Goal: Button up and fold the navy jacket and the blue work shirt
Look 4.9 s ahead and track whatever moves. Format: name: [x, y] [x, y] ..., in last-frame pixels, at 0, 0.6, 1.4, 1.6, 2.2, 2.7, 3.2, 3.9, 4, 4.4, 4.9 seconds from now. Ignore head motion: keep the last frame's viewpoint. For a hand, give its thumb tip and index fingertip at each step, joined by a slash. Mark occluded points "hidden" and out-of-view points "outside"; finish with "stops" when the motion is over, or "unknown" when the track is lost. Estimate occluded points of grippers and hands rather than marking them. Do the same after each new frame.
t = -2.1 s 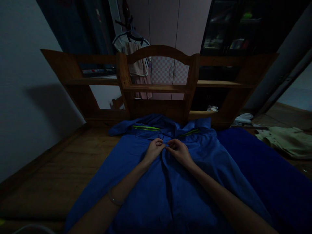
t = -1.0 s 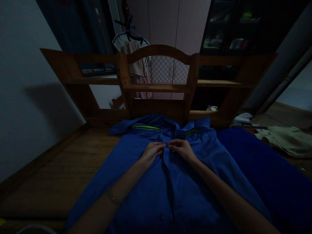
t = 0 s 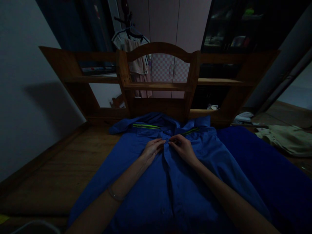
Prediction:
blue work shirt: [168, 172] [168, 172] [167, 172] [167, 172] [168, 173] [167, 173] [165, 169] [165, 168] [166, 167] [166, 162] [167, 164]
left hand: [166, 142]/[165, 140] [168, 143]/[167, 140] [169, 143]/[167, 141] [170, 145]/[169, 142] [169, 143]/[168, 140] [169, 143]/[166, 141] [164, 136]/[163, 136] [166, 142]/[164, 146] [167, 145]/[164, 148] [166, 141]/[167, 145] [165, 147]/[165, 145]
right hand: [171, 143]/[171, 141] [172, 143]/[171, 142] [171, 142]/[169, 144] [171, 142]/[170, 143] [173, 141]/[172, 143] [172, 144]/[170, 143] [173, 141]/[168, 136] [170, 163]/[165, 163] [169, 157]/[167, 161] [170, 154]/[165, 157] [183, 136]/[180, 133]

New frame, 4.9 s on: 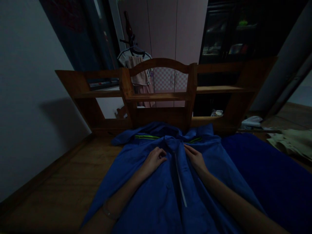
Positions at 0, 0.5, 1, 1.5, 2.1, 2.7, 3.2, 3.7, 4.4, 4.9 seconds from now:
blue work shirt: [169, 177] [169, 179] [170, 180] [173, 180] [172, 183] stops
left hand: [167, 159]/[167, 156] [165, 159]/[169, 156] [167, 160]/[167, 156] [173, 154]/[172, 151] [171, 155]/[168, 154] [169, 157]/[167, 153] [170, 156]/[167, 153] [169, 157]/[167, 154] [169, 157]/[168, 152] [170, 157]/[168, 151]
right hand: [185, 147]/[182, 143] [171, 159]/[168, 157] [172, 158]/[170, 157] [175, 154]/[175, 151] [172, 160]/[173, 155] [171, 161]/[172, 156] [173, 157]/[174, 154] stops

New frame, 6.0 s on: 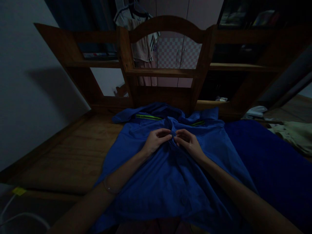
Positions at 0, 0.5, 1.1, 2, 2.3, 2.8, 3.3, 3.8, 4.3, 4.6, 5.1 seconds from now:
blue work shirt: [172, 160] [172, 160] [172, 160] [172, 160] [171, 163] [168, 166] [167, 151] [167, 146] stops
left hand: [172, 137]/[171, 132] [173, 136]/[171, 132] [173, 137]/[172, 133] [172, 136]/[171, 134] [163, 139]/[162, 132] [123, 139]/[120, 141] [115, 117]/[114, 118] [157, 128]/[158, 131] [165, 137]/[168, 135] [169, 133]/[166, 133] [170, 133]/[168, 131]
right hand: [175, 138]/[176, 135] [175, 139]/[176, 135] [176, 140]/[174, 137] [174, 140]/[171, 140] [185, 136]/[185, 128] [235, 143]/[236, 143] [235, 109]/[234, 109] [181, 130]/[181, 129] [174, 134]/[174, 133] [179, 131]/[177, 129] [177, 135]/[173, 132]

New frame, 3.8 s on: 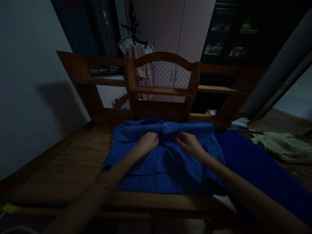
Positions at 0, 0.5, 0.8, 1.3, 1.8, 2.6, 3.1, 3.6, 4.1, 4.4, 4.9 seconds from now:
left hand: [156, 138]/[156, 141] [163, 146]/[165, 145] [166, 143]/[164, 143] [167, 142]/[166, 141] [167, 143]/[168, 141] [169, 142]/[168, 142] [166, 142]/[164, 141] stops
right hand: [177, 139]/[177, 138] [171, 144]/[171, 142] [176, 140]/[174, 138] [174, 144]/[171, 141] [172, 143]/[170, 143] [171, 144]/[171, 143] [171, 145]/[169, 143] [171, 142]/[171, 142] stops

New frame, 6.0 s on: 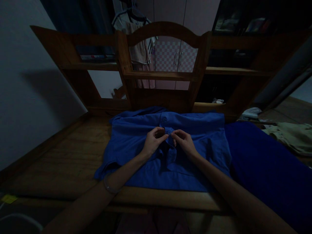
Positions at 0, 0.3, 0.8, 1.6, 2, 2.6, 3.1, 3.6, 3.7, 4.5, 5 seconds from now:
left hand: [169, 135]/[165, 131] [171, 136]/[170, 133] [170, 137]/[168, 136] [170, 136]/[170, 133] [169, 136]/[167, 134] [168, 137]/[165, 135] [168, 140]/[168, 139] stops
right hand: [173, 133]/[172, 135] [173, 134]/[171, 137] [173, 134]/[172, 138] [173, 134]/[172, 138] [172, 135]/[172, 138] [172, 137]/[170, 133] [171, 140]/[168, 135] stops

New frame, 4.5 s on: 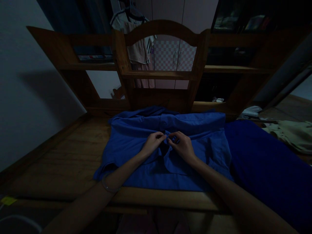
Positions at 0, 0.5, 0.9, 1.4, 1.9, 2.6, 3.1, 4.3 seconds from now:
left hand: [167, 136]/[166, 138] [167, 139]/[167, 138] [167, 137]/[167, 136] [167, 136]/[167, 136] [167, 135]/[167, 135] [166, 135]/[167, 136] [172, 146]/[167, 149] [167, 133]/[167, 133]
right hand: [170, 140]/[169, 137] [170, 140]/[169, 137] [170, 139]/[169, 136] [170, 139]/[169, 137] [170, 139]/[168, 137] [170, 139]/[170, 136] [176, 134]/[174, 132] [166, 153]/[164, 143]

